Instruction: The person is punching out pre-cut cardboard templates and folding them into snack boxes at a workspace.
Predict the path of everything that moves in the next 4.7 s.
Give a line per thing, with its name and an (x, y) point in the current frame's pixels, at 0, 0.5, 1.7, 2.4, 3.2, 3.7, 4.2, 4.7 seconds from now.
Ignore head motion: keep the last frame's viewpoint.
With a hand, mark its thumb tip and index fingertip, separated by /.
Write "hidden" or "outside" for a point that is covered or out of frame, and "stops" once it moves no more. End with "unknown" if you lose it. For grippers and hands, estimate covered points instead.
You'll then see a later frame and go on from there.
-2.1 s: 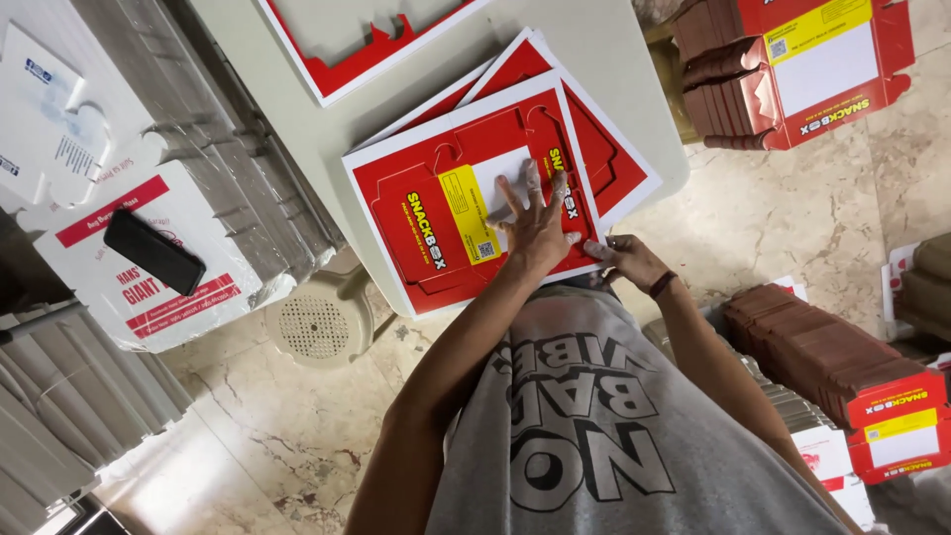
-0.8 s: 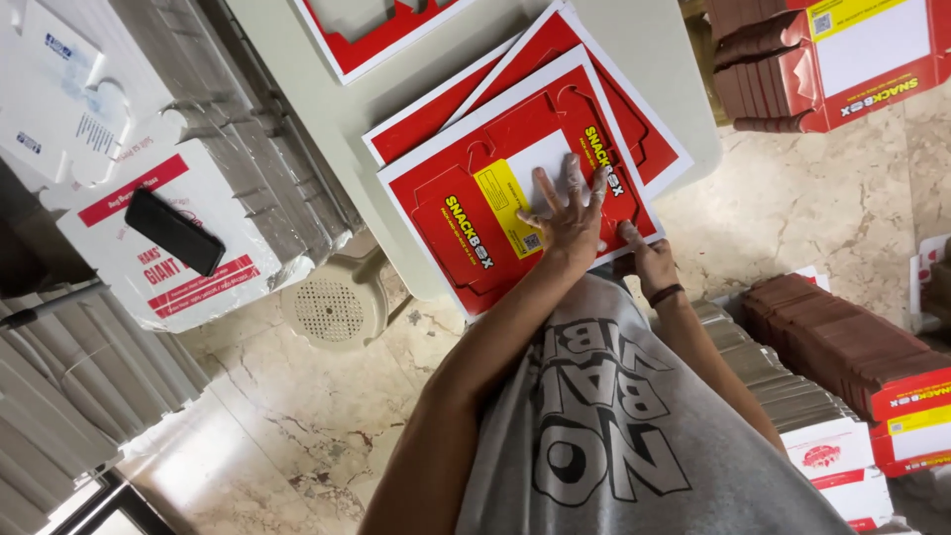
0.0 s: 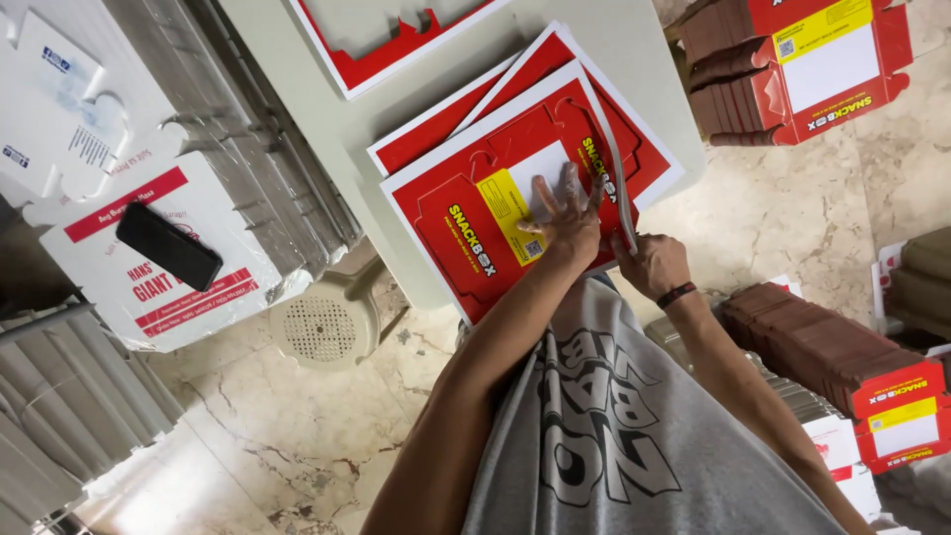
left hand: (586, 235)/(599, 183) (591, 230)/(600, 180) (542, 261)/(555, 198) (527, 251)/(551, 204) (427, 209)/(401, 167) (424, 215)/(395, 184) (436, 209)/(409, 177) (431, 221)/(416, 186)
right hand: (618, 249)/(639, 264) (617, 244)/(624, 273) (562, 261)/(561, 296) (562, 270)/(558, 308) (628, 224)/(645, 203) (640, 219)/(649, 196) (621, 200)/(639, 166) (599, 150)/(618, 115)

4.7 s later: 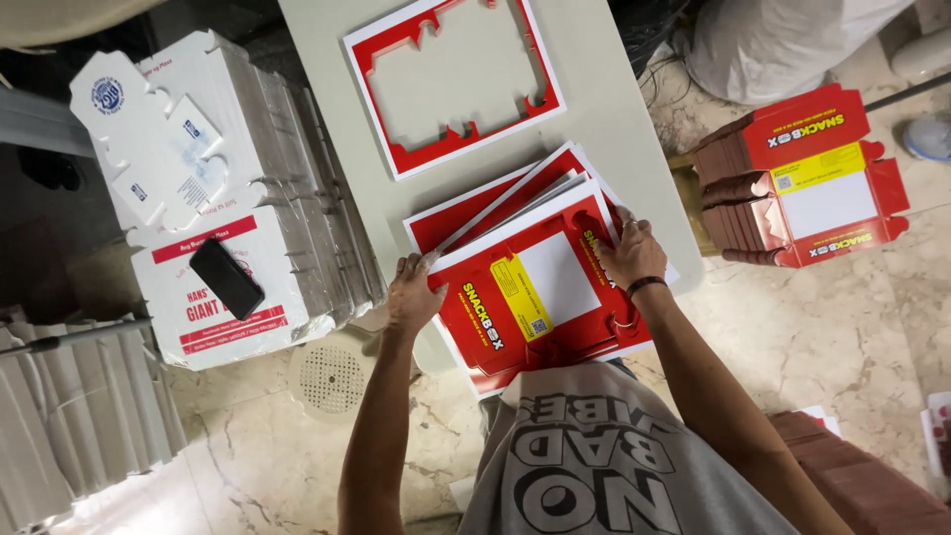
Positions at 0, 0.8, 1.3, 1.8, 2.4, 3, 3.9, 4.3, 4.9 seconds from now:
red and white cardboard border frames: (532, 285) (527, 287) (526, 284) (524, 282) (522, 287) (511, 296) (510, 275) (513, 266) (479, 199)
left hand: (444, 285)/(437, 254) (444, 287)/(438, 259) (444, 275)/(437, 242) (448, 275)/(434, 235) (467, 343)/(449, 342) (431, 360)/(418, 357) (449, 324)/(436, 324) (457, 313)/(441, 311) (396, 258)/(382, 250)
right hand: (601, 245)/(621, 218) (591, 231)/(610, 212) (600, 218)/(613, 213) (596, 245)/(613, 219) (602, 246)/(615, 225) (601, 238)/(614, 218) (600, 238)/(611, 215) (612, 223)/(620, 204) (588, 148)/(608, 122)

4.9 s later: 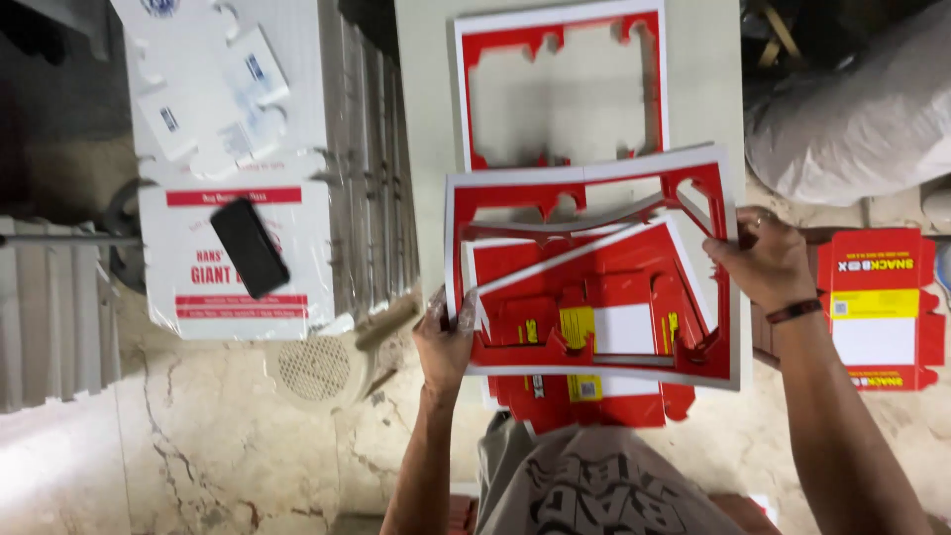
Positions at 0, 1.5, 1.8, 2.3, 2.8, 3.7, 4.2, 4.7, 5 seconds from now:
red Snackbox die-cut box blanks: (591, 348) (591, 348) (591, 348) (591, 348) (591, 348) (576, 371) outside (869, 313) (889, 341)
red and white cardboard border frames: (591, 270) (563, 88) (562, 93) (558, 96) (553, 99) (520, 186) stops
red Snackbox die-cut box blanks: (609, 265) (609, 265) (609, 265) (609, 265) (609, 265) (609, 265) (609, 265) (606, 324) (599, 323)
red and white cardboard border frames: hidden hidden hidden hidden hidden (658, 331) (658, 331) (646, 319) (633, 325)
left hand: (471, 298)/(457, 285) (544, 123)/(542, 46) (587, 17)/outside (574, 26)/outside (473, 117)/(447, 101) (472, 368)/(453, 347) (531, 361)/(482, 326) (579, 437)/(590, 386) (570, 425)/(595, 403)
right hand: (709, 243)/(732, 221) (622, 152)/(638, 112) (651, 81)/(672, 68) (653, 86)/(673, 79) (658, 101)/(674, 101) (630, 367)/(623, 378) outside (835, 385)/(827, 375) (683, 426)/(669, 425)

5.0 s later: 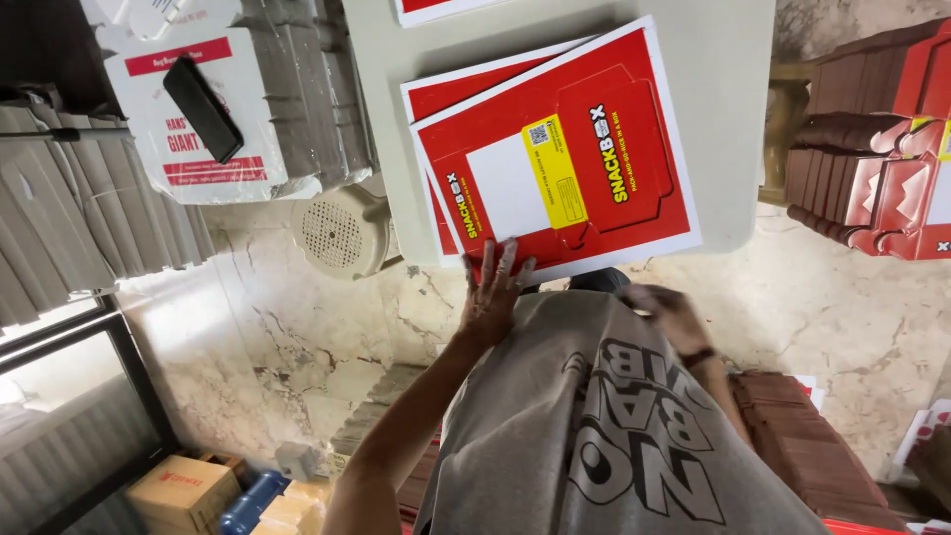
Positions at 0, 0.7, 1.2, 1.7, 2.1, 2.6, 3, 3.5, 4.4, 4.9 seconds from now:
red Snackbox die-cut box blanks: (550, 172) (565, 180) (570, 176) (584, 178) (580, 173) (584, 164) (569, 168) (585, 164) (566, 214) (527, 199)
red and white cardboard border frames: (556, 163) (549, 184) (559, 175) (574, 176) (570, 173) (576, 167) (559, 171) (581, 167) (567, 213) (531, 197)
left hand: (516, 283)/(534, 259) (566, 247)/(568, 176) (547, 253)/(580, 197) (553, 245)/(594, 192) (547, 245)/(567, 176) (516, 264)/(532, 196) (520, 270)/(534, 195) (501, 230)/(535, 172) (466, 255)/(450, 222) (519, 337)/(529, 328)
right hand: (633, 285)/(627, 285) (580, 257)/(579, 290) (580, 250)/(574, 276) (592, 258)/(597, 288) (570, 263)/(571, 272) (528, 253)/(534, 287) (510, 266)/(531, 285) (523, 274)/(522, 276) (572, 317)/(581, 325) (606, 277)/(612, 282)

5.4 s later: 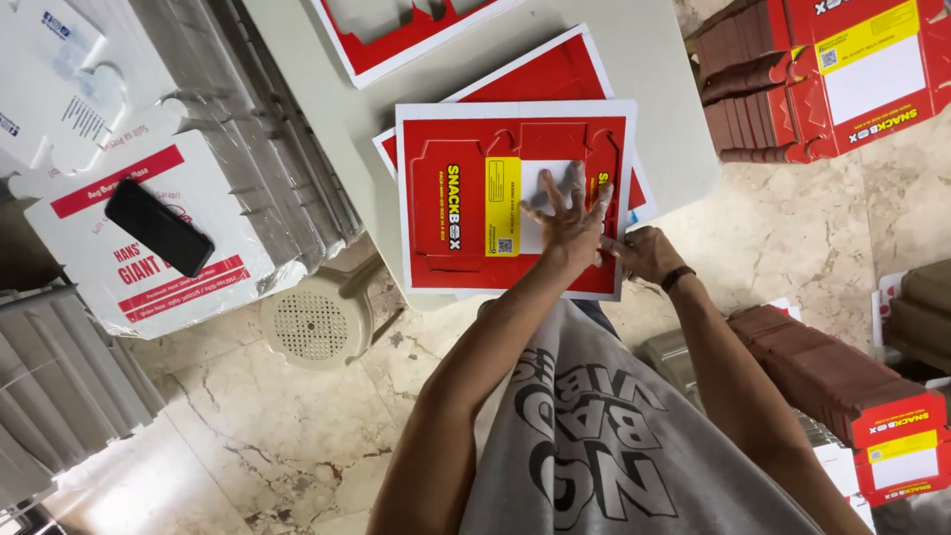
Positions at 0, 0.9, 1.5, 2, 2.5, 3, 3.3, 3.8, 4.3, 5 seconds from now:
red Snackbox die-cut box blanks: (514, 205) (523, 207) (537, 206) (533, 190) (539, 189) (536, 188) (543, 194) stops
red and white cardboard border frames: (514, 201) (517, 198) (533, 195) (533, 182) (539, 184) (536, 180) (541, 188) (534, 193) (540, 196) (531, 196)
left hand: (590, 255)/(608, 189) (611, 243)/(613, 172) (594, 253)/(620, 188) (580, 242)/(592, 176) (543, 255)/(553, 184) (542, 239)/(550, 185) (445, 187)/(416, 129) (433, 192)/(434, 148) (444, 190)/(442, 147) (456, 257)/(435, 257)
right hand: (604, 242)/(627, 263) (623, 252)/(649, 283) (630, 248)/(625, 258) (633, 222)/(630, 230) (575, 247)/(565, 288) (575, 252)/(567, 288) (669, 219)/(695, 213) (640, 213)/(654, 188) (624, 143)/(636, 129) (617, 151)/(635, 142)

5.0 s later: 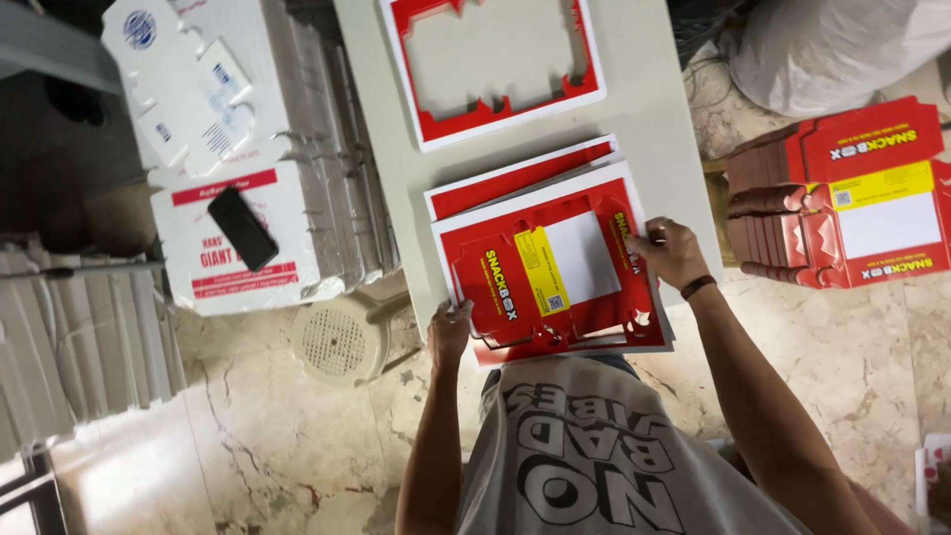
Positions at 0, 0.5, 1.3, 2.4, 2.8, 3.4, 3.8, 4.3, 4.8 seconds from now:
red and white cardboard border frames: (550, 263) (542, 273) (544, 269) (528, 283) (563, 263) (517, 125) (497, 36) (490, 36) (493, 49)
left hand: (471, 301)/(455, 298) (454, 313)/(448, 317) (448, 301)/(434, 294) (387, 328)/(374, 320) (467, 297)/(450, 289) (411, 163)/(394, 160) (413, 72)/(397, 76) (450, 123)/(451, 113) (447, 152)/(418, 103)
right hand: (627, 239)/(647, 235) (622, 252)/(635, 241) (639, 232)/(655, 232) (663, 223)/(680, 233) (665, 229)/(679, 223) (615, 62)/(624, 58) outside (560, 108)/(563, 101) (597, 117)/(599, 86)

